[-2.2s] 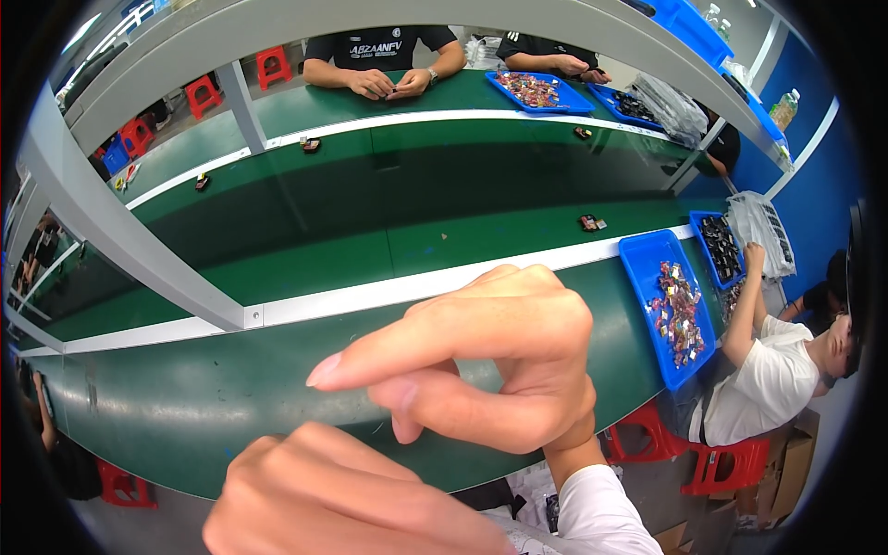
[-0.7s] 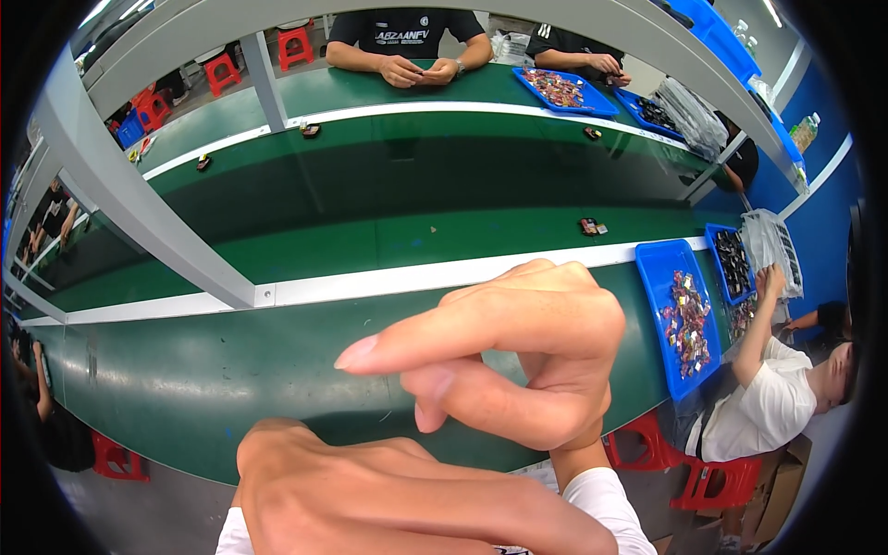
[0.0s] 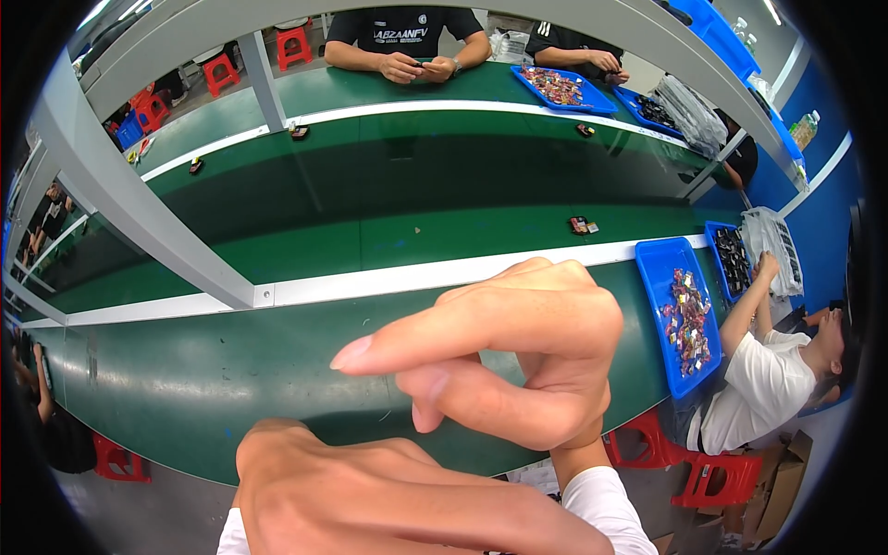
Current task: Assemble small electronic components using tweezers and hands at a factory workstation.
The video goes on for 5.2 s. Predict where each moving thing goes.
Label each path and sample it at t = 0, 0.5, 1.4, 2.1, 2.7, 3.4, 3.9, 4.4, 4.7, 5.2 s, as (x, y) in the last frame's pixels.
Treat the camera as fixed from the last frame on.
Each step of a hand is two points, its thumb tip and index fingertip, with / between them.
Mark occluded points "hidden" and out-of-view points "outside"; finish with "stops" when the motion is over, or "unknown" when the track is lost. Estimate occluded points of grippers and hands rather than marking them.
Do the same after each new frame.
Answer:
right hand: (430, 366)/(369, 351) (431, 367)/(371, 351) (435, 363)/(378, 347) (432, 362)/(373, 341) (437, 363)/(381, 343) (432, 364)/(379, 345) (434, 365)/(375, 351) (433, 360)/(376, 340) (433, 360)/(376, 340) (476, 311)/(427, 271)

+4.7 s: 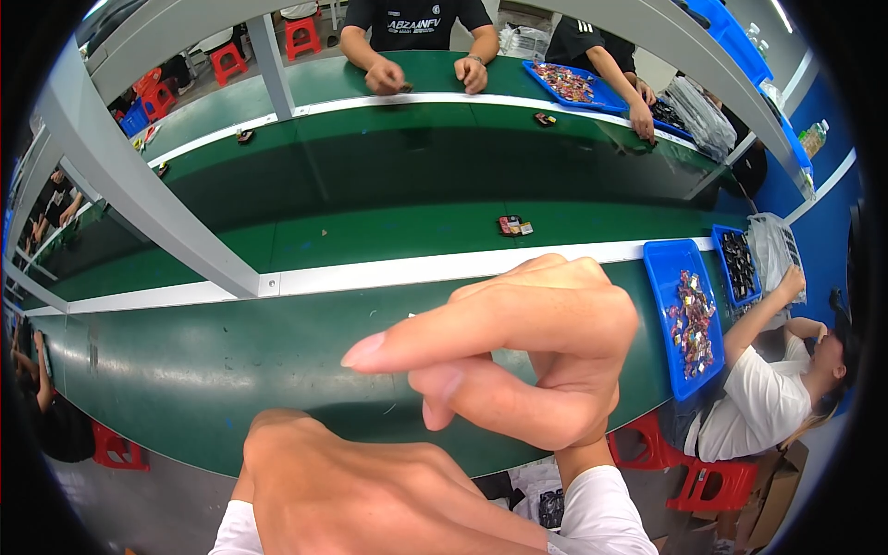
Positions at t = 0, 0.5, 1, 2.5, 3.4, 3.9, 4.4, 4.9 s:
black tweezers: hidden (452, 330) (452, 330) (482, 288) (475, 294) (473, 294) (470, 306) (469, 310)
small black electronic assembly with battery: (515, 226) (515, 226) (515, 226) (377, 329) (406, 331) stops
right hand: (441, 366)/(382, 346) (489, 318)/(438, 273) (452, 341)/(457, 312) (488, 301)/(483, 275) (477, 288)/(471, 275) (465, 301)/(465, 288) (455, 316)/(457, 301) (453, 318)/(462, 304)

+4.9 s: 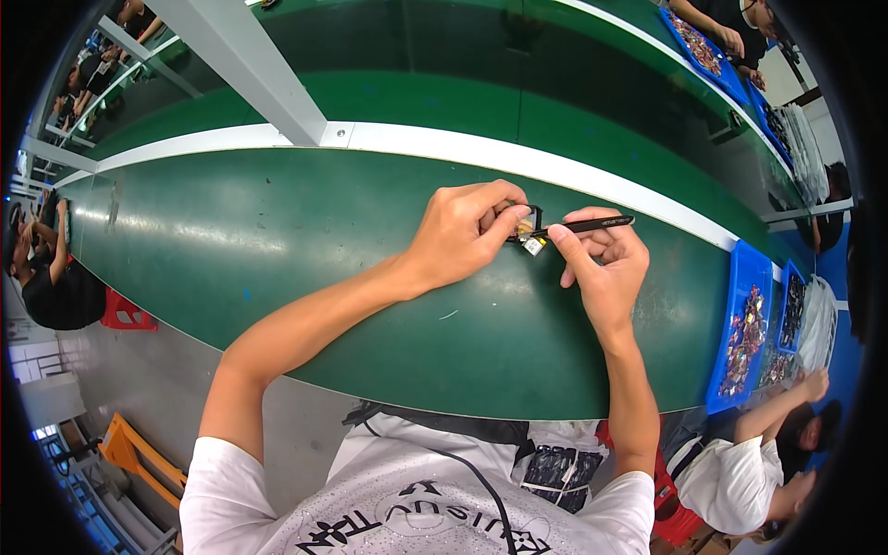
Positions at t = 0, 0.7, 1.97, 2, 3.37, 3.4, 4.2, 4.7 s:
black tweezers: (580, 226) (576, 225) (579, 224) (580, 225) (581, 243) (580, 242) (575, 249) (573, 249)
right hand: (557, 230)/(570, 217) (554, 229)/(565, 217) (562, 227)/(565, 223) (561, 227)/(565, 223) (552, 241)/(564, 232) stops

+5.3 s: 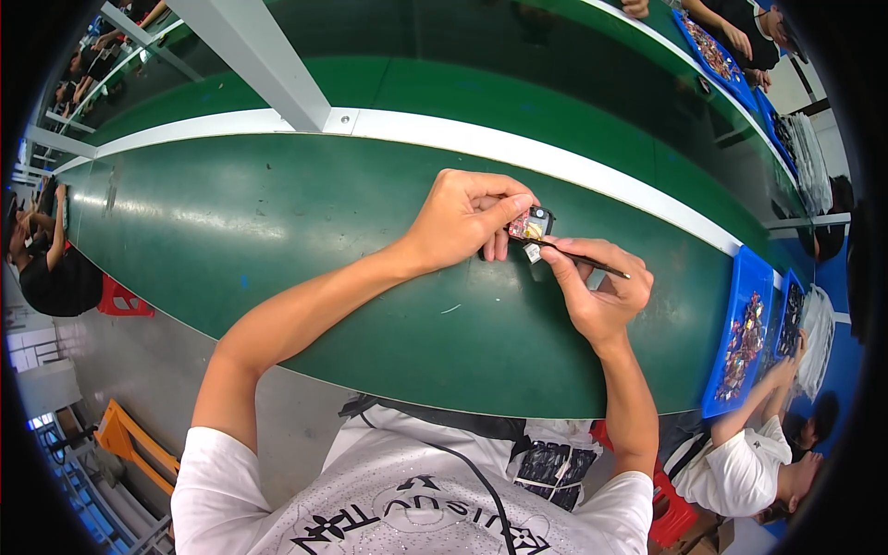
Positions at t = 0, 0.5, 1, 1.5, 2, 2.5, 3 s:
black tweezers: (577, 258) (577, 253) (579, 252) (575, 254) (571, 268) (557, 274) (570, 260)
left hand: (525, 199)/(534, 209) (525, 208)/(533, 215) (524, 206)/(532, 211) (525, 209)/(534, 214) stops
right hand: (547, 247)/(560, 241) (550, 245)/(564, 238) (551, 248)/(567, 238) (547, 249)/(562, 238) (540, 255)/(553, 254) (542, 256)/(551, 261) (543, 250)/(560, 246)

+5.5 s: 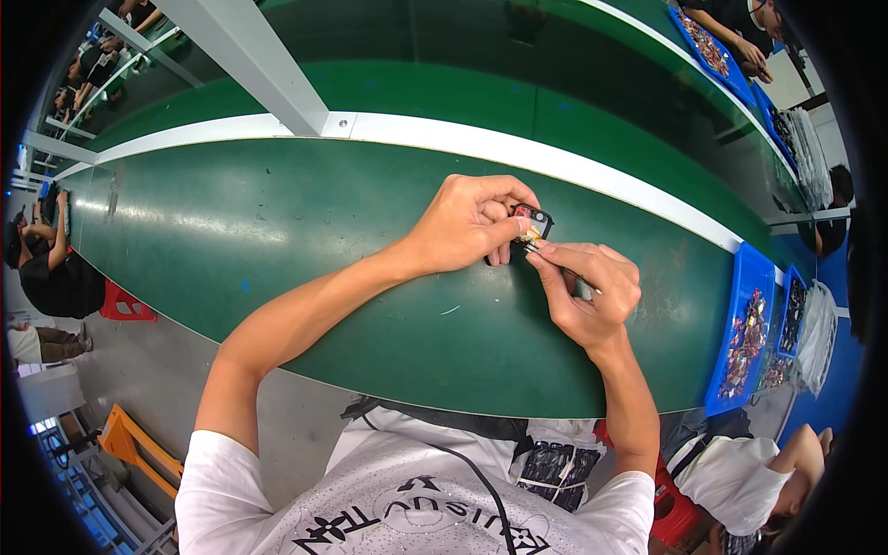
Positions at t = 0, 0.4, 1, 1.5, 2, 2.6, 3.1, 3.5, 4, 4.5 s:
black tweezers: (569, 273) (568, 275) (565, 267) (571, 254) stops
small black electronic assembly with battery: hidden (531, 228) (532, 219) (526, 193) stops
right hand: (534, 253)/(547, 252) (534, 254)/(547, 255) (542, 250)/(558, 249) (546, 245)/(561, 241) stops

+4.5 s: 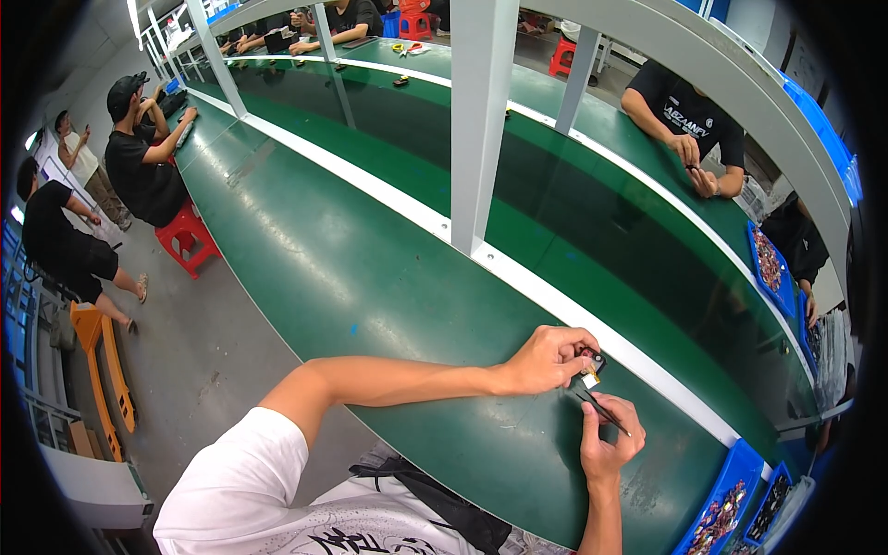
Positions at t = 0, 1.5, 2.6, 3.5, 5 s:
black tweezers: (605, 412) (587, 403) (622, 399) (615, 411) (614, 408)
small black electronic assembly with battery: (590, 365) (555, 296) (565, 250) stops
left hand: (587, 362)/(595, 351) (589, 308)/(590, 301) (583, 394)/(591, 386) (581, 399)/(591, 397) (591, 394)/(595, 390)
right hand: (587, 403)/(601, 401) (574, 392)/(586, 391) (601, 391)/(611, 391) (596, 400)/(606, 400) (606, 397)/(613, 397)

